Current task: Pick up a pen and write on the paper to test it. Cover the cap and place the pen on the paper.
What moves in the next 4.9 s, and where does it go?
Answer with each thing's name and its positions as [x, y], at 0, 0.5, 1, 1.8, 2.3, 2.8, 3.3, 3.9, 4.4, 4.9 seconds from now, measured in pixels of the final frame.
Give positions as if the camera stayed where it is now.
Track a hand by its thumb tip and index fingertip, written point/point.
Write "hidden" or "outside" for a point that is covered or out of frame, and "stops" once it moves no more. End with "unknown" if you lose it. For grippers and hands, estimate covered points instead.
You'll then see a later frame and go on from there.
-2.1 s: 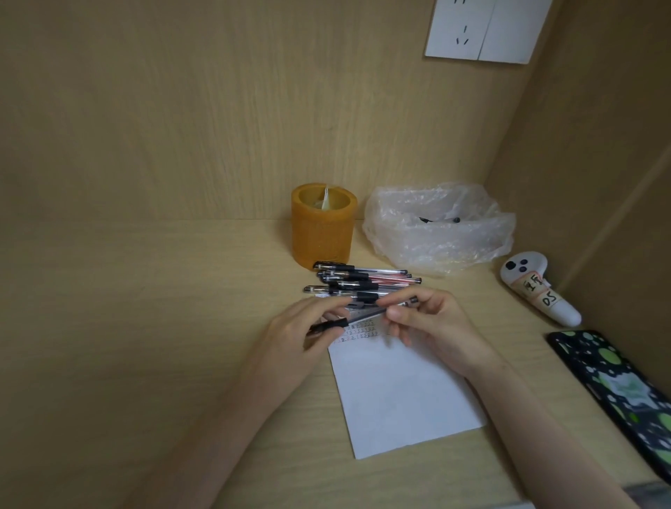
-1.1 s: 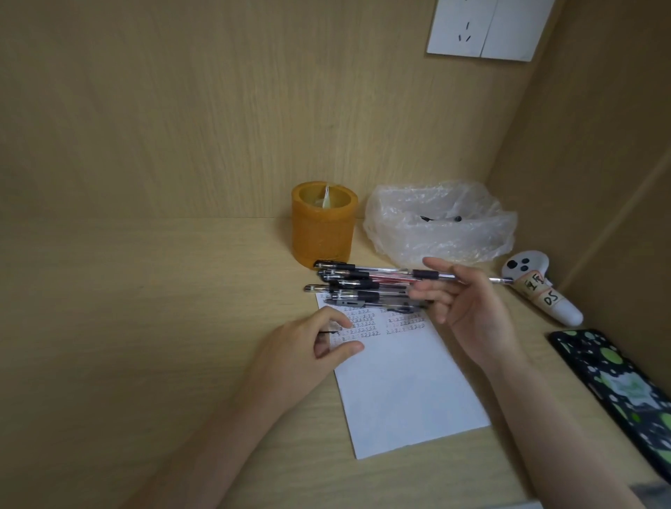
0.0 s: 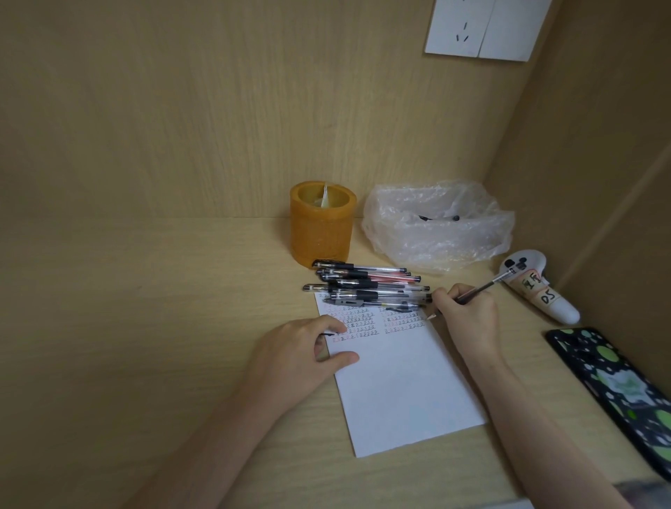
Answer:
black gel pen: [474, 293] [472, 293] [472, 291] [472, 292] [473, 291] [470, 291] [470, 290] [485, 289] [427, 299] [397, 320]
black pen cap: [327, 334] [326, 334] [327, 334] [327, 335] [327, 335] [327, 335] [327, 335] [325, 321] [343, 326] [347, 336]
left hand: [361, 351]/[351, 326] [360, 351]/[351, 327] [360, 352]/[349, 328] [360, 351]/[350, 327] [360, 351]/[351, 327] [360, 352]/[349, 328] [360, 352]/[349, 328] [349, 332]/[350, 305] [354, 330]/[354, 273] [359, 341]/[364, 288]
right hand: [438, 293]/[446, 311] [435, 293]/[442, 314] [437, 294]/[444, 315] [437, 295]/[446, 313] [437, 294]/[446, 313] [434, 296]/[444, 316] [433, 297]/[442, 316] [439, 278]/[447, 303] [397, 292]/[418, 308] [381, 309]/[374, 320]

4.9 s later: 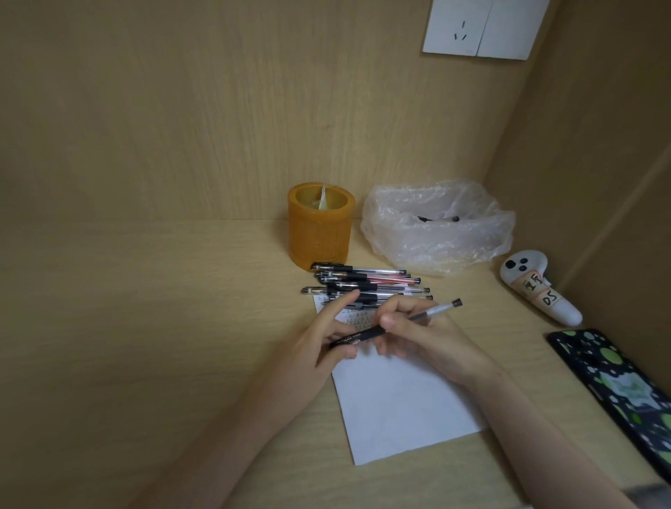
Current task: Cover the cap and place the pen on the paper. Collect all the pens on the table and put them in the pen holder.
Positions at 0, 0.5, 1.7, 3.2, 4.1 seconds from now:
black gel pen: [396, 324] [383, 313] [396, 334] hidden hidden
black pen cap: [346, 340] [333, 326] [357, 325] hidden hidden
bunch of gel pens: [365, 285] [365, 285] [363, 288] [370, 236] [410, 270]
red-ink gel pen: hidden hidden hidden [366, 284] [349, 282]
red-ink gel pen: hidden hidden hidden [363, 281] [349, 280]
left hand: [358, 345]/[363, 291] [344, 330]/[348, 330] [367, 367]/[361, 341] [364, 369]/[354, 345] [319, 284]/[335, 267]
right hand: [380, 313]/[373, 324] [393, 311]/[398, 308] [376, 329]/[372, 259] [359, 254]/[360, 232] [379, 270]/[385, 262]

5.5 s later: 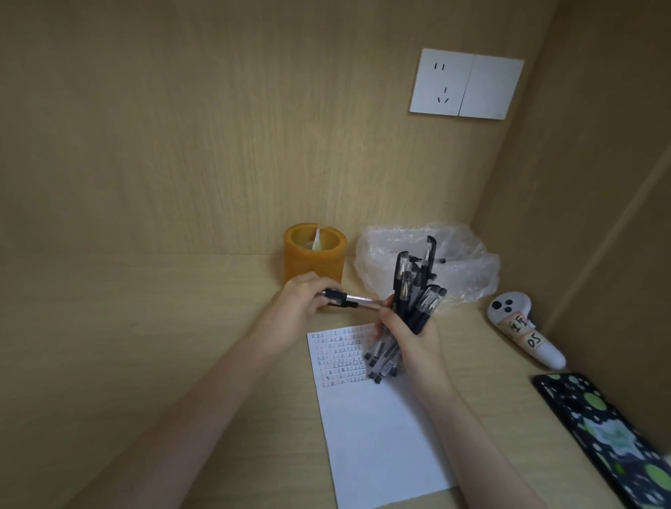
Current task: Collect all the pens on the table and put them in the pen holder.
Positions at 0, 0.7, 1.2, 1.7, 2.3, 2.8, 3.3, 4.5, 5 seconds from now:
bunch of gel pens: [405, 317] [395, 311] [379, 321] [367, 326] [361, 322] [367, 329] [367, 336] [373, 333] [375, 320]
red-ink gel pen: [360, 302] [350, 311] [358, 329] hidden hidden hidden hidden [357, 337] [358, 317]
red-ink gel pen: [362, 299] [358, 284] [370, 268] hidden hidden hidden hidden hidden hidden
left hand: [328, 296]/[345, 286] [332, 253]/[367, 253] [361, 258]/[401, 219] [422, 326]/[384, 205] [379, 300]/[364, 223] [394, 294]/[389, 232] [400, 294]/[387, 276] [348, 262]/[341, 228] [324, 284]/[297, 233]
right hand: [378, 307]/[380, 306] [365, 312]/[360, 304] [347, 326]/[348, 317] [338, 334]/[336, 352] [336, 343]/[350, 304] [339, 342]/[347, 318] [334, 344]/[343, 328] [346, 329]/[351, 327] [344, 313]/[348, 308]

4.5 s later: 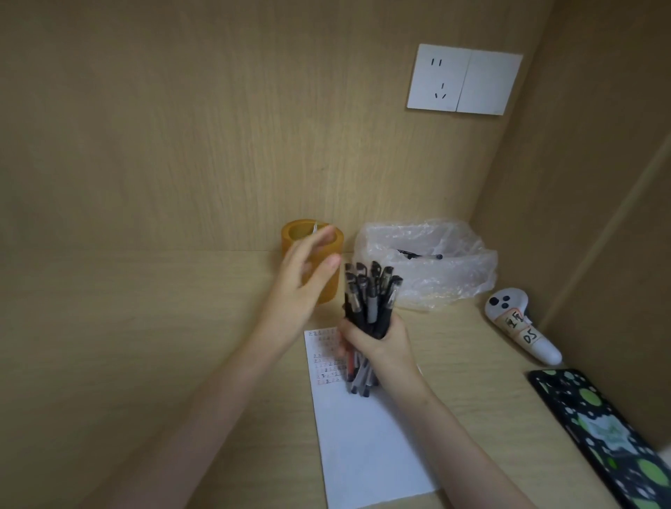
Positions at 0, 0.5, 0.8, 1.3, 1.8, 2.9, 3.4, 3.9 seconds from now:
bunch of gel pens: [367, 327] [368, 314] [372, 313] [392, 298] [390, 286] [309, 224] [288, 217] [245, 222]
red-ink gel pen: [351, 331] [351, 311] [354, 310] [371, 291] [370, 280] [287, 222] [263, 215] [224, 222]
orange cylindrical pen holder: [312, 260] [310, 262] [308, 262] [298, 296] [305, 329] stops
left hand: [341, 257]/[335, 223] [320, 279]/[294, 229] [323, 277]/[280, 230] [325, 318]/[257, 252] [334, 357]/[268, 284] [323, 241]/[331, 226] [294, 230]/[306, 222] [262, 231]/[272, 229]
right hand: [340, 323]/[346, 321] [338, 307]/[341, 302] [340, 306]/[344, 301] [359, 286]/[361, 286] [358, 272]/[352, 266] [275, 200]/[286, 222] [303, 189]/[313, 187] [305, 210]/[321, 204]

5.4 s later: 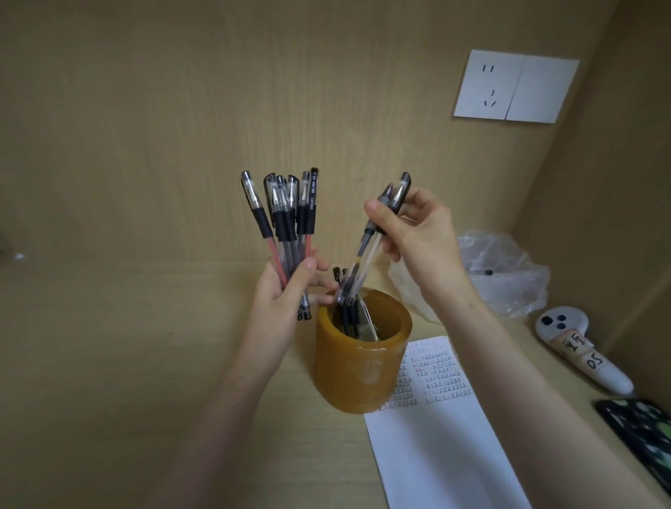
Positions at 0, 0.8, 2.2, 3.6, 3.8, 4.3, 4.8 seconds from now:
bunch of gel pens: [291, 241] [312, 248] [290, 245] [297, 249] [307, 249] [283, 245] [303, 244]
red-ink gel pen: [270, 241] [289, 246] [263, 242] [276, 246] [283, 245] [270, 241] [286, 240]
left hand: [313, 258]/[322, 247] [333, 265]/[347, 251] [311, 257]/[322, 238] [325, 261]/[340, 246] [334, 265]/[350, 245] [308, 256]/[318, 229] [326, 258]/[337, 250]
right hand: [369, 202]/[378, 203] [342, 210]/[347, 211] [395, 194]/[406, 165] [390, 229]/[386, 232] [351, 214]/[351, 202] [403, 196]/[392, 182] [356, 218]/[354, 209]

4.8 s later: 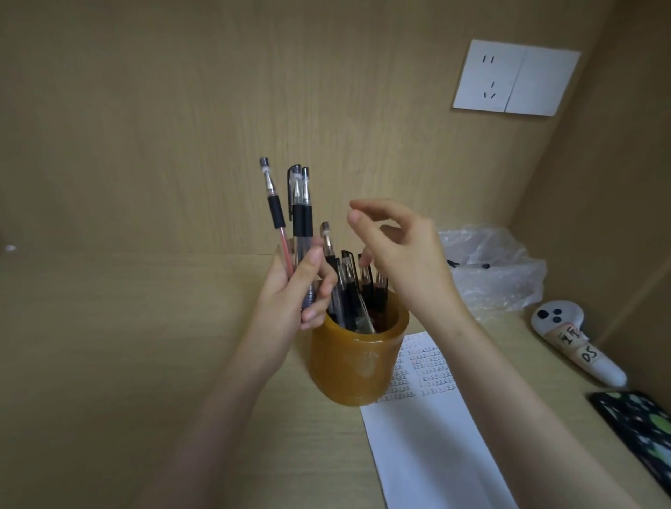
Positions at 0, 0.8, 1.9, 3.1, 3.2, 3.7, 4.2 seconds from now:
bunch of gel pens: [300, 235] [361, 250] [358, 293] [358, 293] [358, 293] [362, 292] [350, 225]
red-ink gel pen: [282, 231] [252, 225] [411, 236] hidden hidden hidden hidden
orange cylindrical pen holder: [358, 346] [358, 346] [358, 346] [358, 346] [358, 346] [357, 349] [351, 275]
left hand: [322, 249]/[334, 242] [303, 241]/[319, 246] [322, 249]/[324, 242] [358, 286]/[362, 237] [361, 282]/[363, 233] [370, 375]/[336, 269] [362, 277]/[322, 218]
right hand: [354, 210]/[351, 200] [356, 208]/[360, 186] [430, 200]/[438, 157] [371, 278]/[364, 241] [366, 278]/[374, 228] [366, 357]/[377, 279] [365, 272]/[363, 228]

